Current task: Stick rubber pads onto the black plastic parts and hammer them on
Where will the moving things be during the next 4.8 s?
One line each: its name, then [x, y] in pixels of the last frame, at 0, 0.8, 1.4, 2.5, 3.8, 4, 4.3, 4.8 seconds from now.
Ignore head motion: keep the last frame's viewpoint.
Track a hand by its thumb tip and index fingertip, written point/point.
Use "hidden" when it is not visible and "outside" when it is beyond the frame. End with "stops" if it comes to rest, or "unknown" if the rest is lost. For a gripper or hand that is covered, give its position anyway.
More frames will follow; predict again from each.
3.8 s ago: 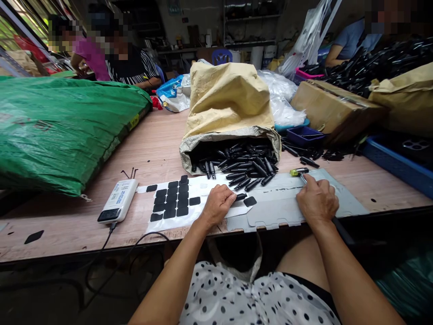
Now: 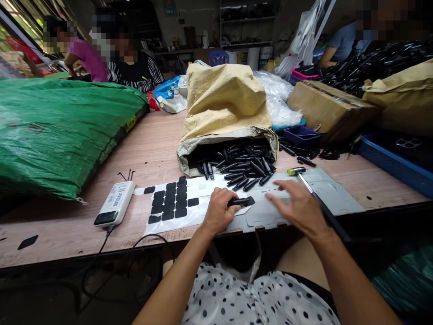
hammer with yellow-green tip and black handle: [320, 202] [282, 223] [283, 224] [327, 201] stops
right hand: [268, 195]/[273, 185] [266, 216]/[253, 199] [269, 214]/[256, 198] [254, 204]/[252, 191] [242, 207]/[244, 208] [242, 209]/[244, 207] [243, 210]/[244, 205] [244, 205]/[244, 208]

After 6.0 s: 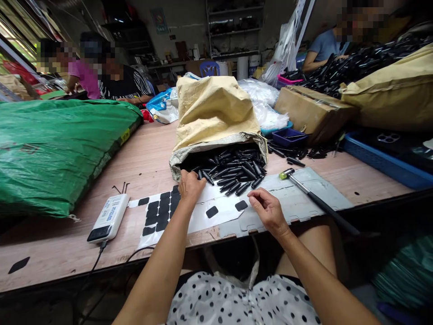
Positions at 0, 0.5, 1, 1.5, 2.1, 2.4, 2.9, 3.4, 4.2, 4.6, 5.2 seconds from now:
hammer with yellow-green tip and black handle: [318, 200] [316, 201] [281, 217] [263, 223] [313, 199] [311, 203] stops
black tapered plastic part: [200, 175] [227, 206] [227, 206] [227, 206] [227, 207] [226, 207] [227, 208] [232, 209] stops
left hand: [203, 179]/[199, 179] [227, 211]/[228, 206] [230, 212]/[229, 206] [230, 212]/[229, 205] [229, 211]/[229, 206] [230, 210]/[231, 206] [231, 210]/[231, 208] [227, 205]/[229, 211] [230, 208]/[231, 214] [229, 207]/[230, 214] [229, 208]/[231, 210]
right hand: [250, 199]/[247, 199] [298, 186]/[302, 183] [263, 202]/[255, 191] [251, 213]/[238, 199] [301, 188]/[297, 179] [264, 195]/[261, 187] [233, 208]/[237, 213] [231, 214]/[238, 212] stops

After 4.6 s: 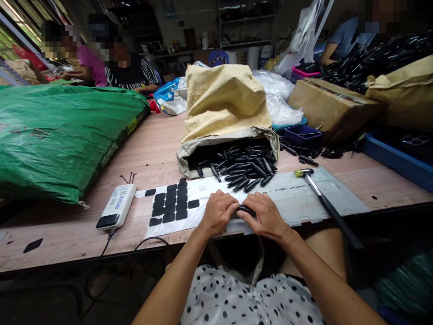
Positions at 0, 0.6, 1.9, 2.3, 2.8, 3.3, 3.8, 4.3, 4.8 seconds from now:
hammer with yellow-green tip and black handle: [328, 205] [328, 205] [328, 205] [328, 205] [327, 204] [328, 202] [277, 221] [275, 221] [327, 203]
black tapered plastic part: [200, 171] [200, 171] [200, 171] [200, 171] [199, 171] [226, 196] [235, 201] stops
left hand: [238, 203]/[238, 210] [238, 204]/[240, 206] [241, 210]/[242, 208] [247, 273]/[251, 264] [204, 169]/[200, 172] [224, 202]/[225, 196] [235, 206]/[234, 199] stops
right hand: [239, 213]/[244, 211] [240, 213]/[243, 208] [246, 210]/[246, 210] [259, 198]/[255, 201] [304, 185]/[307, 180] [314, 188]/[313, 186] [262, 209]/[250, 194] [261, 212]/[248, 196] [317, 190]/[310, 177]

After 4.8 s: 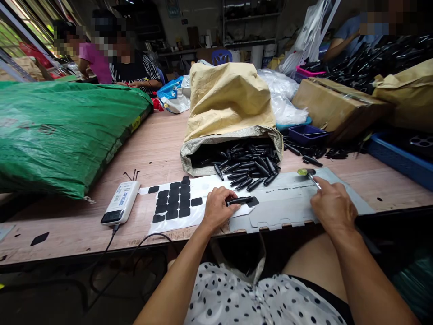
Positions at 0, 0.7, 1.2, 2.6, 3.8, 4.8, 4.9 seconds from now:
hammer with yellow-green tip and black handle: [332, 203] [333, 208] [333, 208] [333, 208] [334, 207] [287, 226] [287, 227]
black tapered plastic part: [237, 200] [236, 201] [235, 200] [244, 224] hidden hidden hidden
black tapered plastic part: [219, 171] [219, 171] [219, 171] [219, 171] [222, 189] [240, 202] [239, 203]
left hand: [238, 204]/[237, 199] [238, 205]/[238, 198] [235, 203]/[236, 198] [246, 228]/[244, 224] [229, 193]/[227, 186] [241, 208]/[243, 201] [241, 208]/[242, 201]
right hand: [321, 190]/[314, 177] [270, 195]/[267, 181] [239, 206]/[240, 204] [269, 191]/[258, 190] [318, 188]/[320, 188] [268, 214]/[256, 198] [268, 214]/[255, 199]

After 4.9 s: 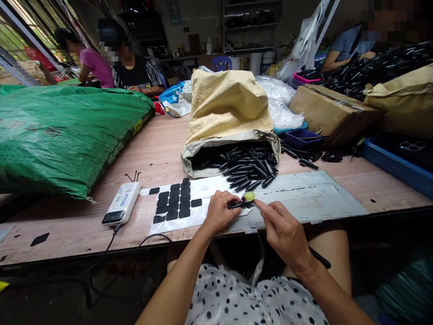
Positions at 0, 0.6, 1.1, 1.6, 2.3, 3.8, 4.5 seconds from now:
hammer with yellow-green tip and black handle: [283, 226] [333, 211] stops
left hand: [240, 209]/[241, 202] [241, 205]/[242, 204] [242, 204]/[242, 206] [240, 205]/[242, 206] [238, 201]/[233, 212] [248, 209]/[248, 206] [241, 197]/[238, 195]
right hand: [266, 214]/[253, 199] [314, 194]/[313, 184] [245, 206]/[244, 202] [244, 209]/[248, 209] [241, 208]/[248, 210] [303, 189]/[310, 183] [304, 188]/[309, 183]

